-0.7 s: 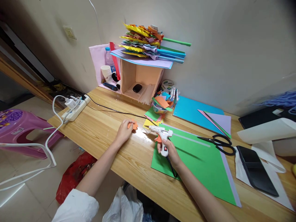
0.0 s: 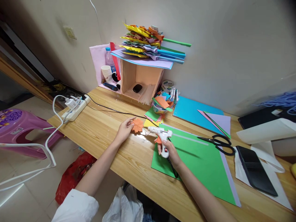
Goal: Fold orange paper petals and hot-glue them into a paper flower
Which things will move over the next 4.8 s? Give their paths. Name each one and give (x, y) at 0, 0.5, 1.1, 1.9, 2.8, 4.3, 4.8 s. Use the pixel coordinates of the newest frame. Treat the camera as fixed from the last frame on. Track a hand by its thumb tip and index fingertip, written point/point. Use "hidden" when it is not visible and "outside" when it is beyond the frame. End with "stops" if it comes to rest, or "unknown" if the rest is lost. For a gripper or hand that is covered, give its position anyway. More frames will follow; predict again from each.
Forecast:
orange paper flower: (137, 126) (141, 129) (140, 128) (142, 129) (142, 129) (132, 124) (113, 131)
white hot glue gun: (162, 136) (160, 136) (160, 136) (163, 134) (162, 135) (165, 129) (128, 108)
left hand: (135, 124)/(136, 118) (140, 126)/(139, 120) (139, 126)/(138, 120) (140, 127)/(139, 120) (140, 127)/(139, 120) (134, 123)/(129, 118) (116, 129)/(112, 124)
right hand: (162, 140)/(154, 142) (159, 141)/(152, 143) (161, 140)/(153, 142) (163, 137)/(154, 140) (162, 138)/(154, 141) (165, 132)/(157, 134) (123, 111)/(124, 110)

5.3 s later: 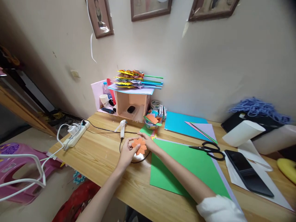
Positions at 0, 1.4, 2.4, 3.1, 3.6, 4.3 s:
orange paper flower: (140, 146) (182, 152) (186, 144) (190, 146) stops
left hand: (141, 144)/(136, 139) (184, 153)/(178, 148) (178, 146)/(175, 146) (183, 156)/(178, 155) stops
right hand: (143, 135)/(142, 135) (186, 153)/(186, 157) (193, 147)/(191, 150) (187, 157)/(183, 157) stops

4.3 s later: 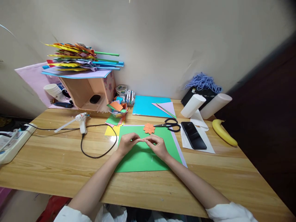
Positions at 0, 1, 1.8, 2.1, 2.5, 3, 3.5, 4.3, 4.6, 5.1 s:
right hand: (145, 141)/(143, 141) (144, 141)/(145, 142) (145, 143)/(145, 145) (146, 141)/(145, 143) (145, 142)/(145, 144) (145, 140)/(145, 141) (145, 143)/(145, 143) (147, 139)/(147, 141) (146, 140)/(147, 142) (148, 138)/(146, 136)

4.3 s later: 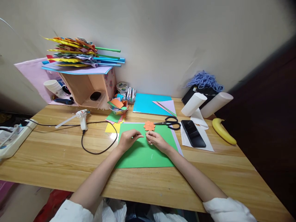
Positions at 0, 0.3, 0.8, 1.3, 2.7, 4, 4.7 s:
bundle of folded purple paper triangles: (168, 105) (168, 105) (168, 105) (168, 105) (168, 105) (168, 104) (153, 116)
left hand: (143, 137)/(140, 136) (145, 139)/(144, 138) (143, 136)/(143, 136) (144, 139)/(140, 138) (135, 128)/(137, 133) (136, 128)/(138, 133) (134, 125)/(138, 129)
right hand: (147, 136)/(147, 138) (146, 137)/(147, 140) (148, 135)/(146, 133) (145, 138)/(147, 140) (119, 102)/(120, 105) (158, 107)/(161, 104) (161, 122)/(161, 123)

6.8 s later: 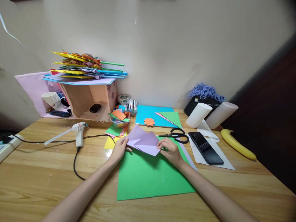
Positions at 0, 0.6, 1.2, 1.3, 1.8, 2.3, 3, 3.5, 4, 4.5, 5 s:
bundle of folded purple paper triangles: (135, 143) (130, 131) stops
purple paper square: (148, 144) (148, 157) (144, 153) (146, 152) (147, 153) (147, 154) (148, 155) (148, 156) (148, 156) (147, 160) (147, 153)
left hand: (132, 137)/(133, 140) (147, 158)/(145, 152) (142, 151)/(144, 150) (144, 154)/(146, 150) (145, 154)/(146, 151) (147, 156)/(146, 155) (145, 154)/(144, 157) (145, 154)/(144, 156) (144, 152)/(144, 155) (144, 156)/(140, 164) (142, 152)/(143, 156)
right hand: (158, 147)/(160, 151) (158, 155)/(158, 160) (152, 159)/(151, 159) (152, 156)/(152, 155) (151, 156)/(153, 157) (153, 153)/(156, 154) (153, 153)/(156, 151) (153, 153)/(156, 152) (153, 152)/(156, 153) (152, 156)/(155, 156) (150, 157)/(151, 154)

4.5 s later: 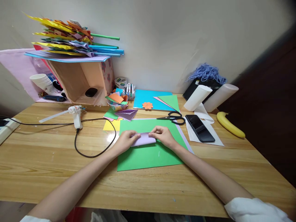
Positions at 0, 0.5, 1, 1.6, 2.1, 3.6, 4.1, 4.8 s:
purple paper square: (144, 139) (144, 132) (146, 133) (145, 134) (145, 134) (142, 130) (143, 129) (146, 132)
left hand: (141, 135)/(138, 142) (139, 131)/(140, 135) (141, 134)/(140, 140) (142, 133)/(140, 139) (141, 133)/(140, 139) (144, 133)/(142, 138) (141, 130)/(141, 138) (146, 137)/(145, 146)
right hand: (149, 135)/(151, 135) (147, 135)/(148, 134) (145, 139)/(146, 137) (148, 133)/(148, 135) (150, 130)/(149, 133) (146, 134)/(146, 134) (147, 133)/(147, 133) (145, 138)/(147, 140)

